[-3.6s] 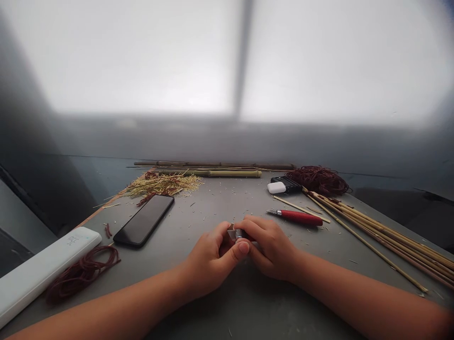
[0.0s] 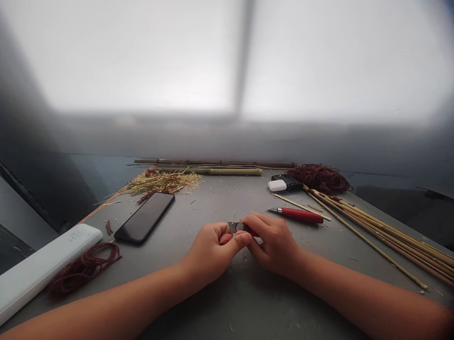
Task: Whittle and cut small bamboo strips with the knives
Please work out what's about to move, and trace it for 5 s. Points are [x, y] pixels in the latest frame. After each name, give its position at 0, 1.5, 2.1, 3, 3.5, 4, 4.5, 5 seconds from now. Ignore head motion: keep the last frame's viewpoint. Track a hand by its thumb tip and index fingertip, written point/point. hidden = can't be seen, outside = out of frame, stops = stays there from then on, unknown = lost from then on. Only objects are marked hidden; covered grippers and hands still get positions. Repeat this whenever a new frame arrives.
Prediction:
left hand: [256, 236]/[220, 243] [260, 248]/[232, 249] [263, 254]/[227, 249] [254, 235]/[219, 244] [258, 247]/[229, 249] [259, 248]/[224, 249] [259, 238]/[223, 243] [251, 230]/[222, 240]
right hand: [242, 231]/[246, 237] [243, 243]/[246, 248] [244, 244]/[249, 250] [244, 227]/[248, 234] [243, 243]/[244, 248] [246, 243]/[251, 249] [243, 232]/[247, 239] [241, 220]/[248, 229]

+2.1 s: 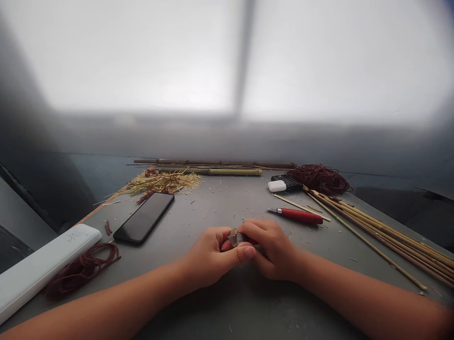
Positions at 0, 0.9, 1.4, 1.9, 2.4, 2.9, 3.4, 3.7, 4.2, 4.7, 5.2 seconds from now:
bright red carving knife: [253, 242] [255, 230] [253, 241] [252, 242] [253, 236] [252, 226] [259, 231] [274, 204] [300, 203] [298, 209] [290, 206]
small leaf-shaped bamboo strip: [234, 236] [229, 233] [234, 235] [232, 236] [228, 231] [226, 224] [225, 218] [228, 221] [234, 234] [236, 247] [239, 254]
left hand: [262, 255]/[226, 250] [253, 236]/[218, 244] [257, 247]/[228, 249] [258, 249]/[223, 250] [258, 239]/[223, 244] [250, 230]/[221, 240] [229, 213]/[233, 231] [232, 219]/[237, 224] [238, 238]/[236, 230] [238, 255]/[236, 232] [235, 257]/[238, 239]
right hand: [243, 244]/[248, 250] [243, 228]/[247, 234] [242, 243]/[244, 249] [245, 244]/[250, 250] [242, 232]/[246, 239] [240, 220]/[247, 229] [243, 223]/[249, 232] [260, 203]/[260, 202] [289, 203]/[279, 201] [286, 205]/[282, 208] [300, 221]/[291, 219]

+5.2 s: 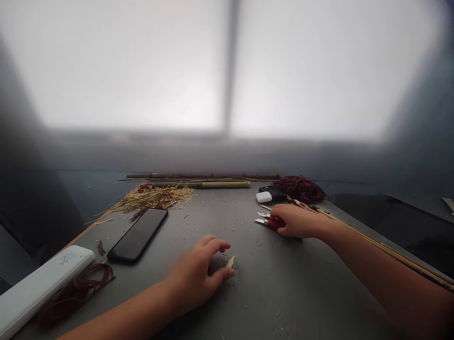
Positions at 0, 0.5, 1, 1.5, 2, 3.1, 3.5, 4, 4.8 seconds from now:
dark red carving knife: [275, 225] [275, 225] [275, 225] [275, 225] [275, 225] [275, 225] [275, 225] [276, 224] [272, 246]
left hand: [227, 267]/[229, 250] [250, 318]/[269, 306] unknown
right hand: [283, 229]/[276, 228] [283, 233]/[275, 232] [280, 232]/[274, 231] [279, 232]/[274, 231] [279, 233]/[274, 232] [280, 233]/[274, 232] [280, 233]/[273, 231] [275, 229]/[272, 230] [263, 256]/[258, 257]

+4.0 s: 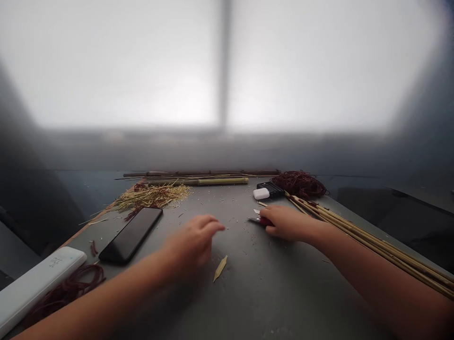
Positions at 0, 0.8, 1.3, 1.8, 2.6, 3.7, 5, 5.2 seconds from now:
dark red carving knife: [268, 224] [257, 251] [247, 260] [242, 263] [237, 266] [232, 263] [244, 252] [244, 256]
small leaf-shaped bamboo strip: [221, 268] [220, 266] [223, 267] [222, 267] [216, 263] [214, 260] [221, 263] [221, 261]
left hand: [207, 237]/[221, 231] [214, 296]/[224, 277] [225, 314]/[237, 292] [225, 309]/[236, 290] [227, 297]/[237, 276] [224, 318]/[233, 275] [232, 300]/[240, 281] [230, 298]/[241, 279]
right hand: [270, 227]/[268, 227] [254, 256]/[250, 257] [247, 266]/[246, 274] [244, 269]/[245, 280] [237, 266]/[227, 272] [232, 262]/[224, 264] [249, 264]/[233, 262] [251, 269]/[233, 270]

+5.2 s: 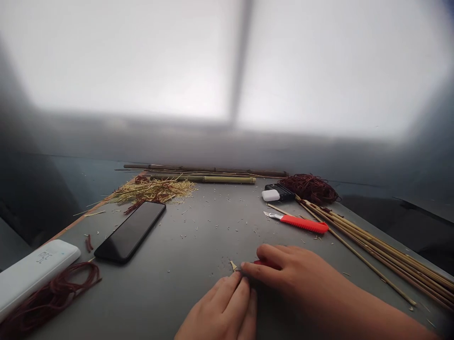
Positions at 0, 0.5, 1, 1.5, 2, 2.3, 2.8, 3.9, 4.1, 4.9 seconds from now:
dark red carving knife: [264, 266] [262, 268] [260, 269] [259, 269] [252, 257] [262, 272] stops
left hand: [245, 313]/[255, 291] [239, 320]/[256, 284] [244, 312]/[256, 286] [241, 316]/[254, 288] [246, 320]/[252, 281] [239, 316]/[253, 286] [240, 308]/[252, 282] [241, 308]/[251, 282] stops
right hand: [266, 279]/[246, 278] [262, 287]/[244, 274] [256, 281]/[241, 273] [254, 279]/[239, 270] [248, 264]/[230, 255] [259, 275]/[243, 275] [254, 271]/[254, 282] [255, 273]/[247, 279] [253, 270]/[243, 277] [252, 270]/[246, 278]

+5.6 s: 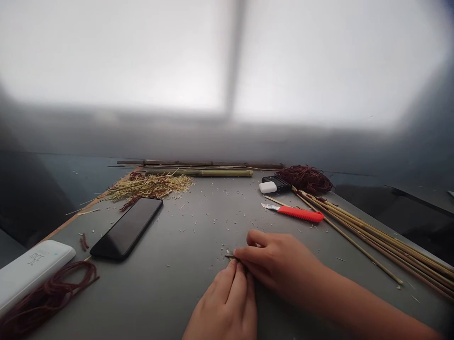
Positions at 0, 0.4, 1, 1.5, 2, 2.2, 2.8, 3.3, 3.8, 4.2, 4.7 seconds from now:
dark red carving knife: [257, 262] [259, 262] [253, 255] [259, 264] [256, 261] [251, 254] [257, 262] [259, 262] [259, 264] [257, 263] [266, 236]
left hand: [237, 303]/[250, 273] [238, 301]/[250, 271] [243, 308]/[254, 279] [242, 305]/[254, 279] [245, 303]/[252, 271] [249, 305]/[251, 272] [247, 302]/[253, 272] [247, 302]/[254, 272] [249, 304]/[253, 272] [248, 304]/[254, 272] [248, 317]/[249, 270]
right hand: [246, 259]/[243, 265] [254, 262]/[251, 270] [249, 257]/[242, 263] [254, 265]/[244, 269] [249, 259]/[240, 263] [247, 256]/[235, 257] [248, 259]/[244, 268] [250, 259]/[245, 267] [246, 258]/[236, 263] [247, 258]/[235, 262] [258, 235]/[243, 230]

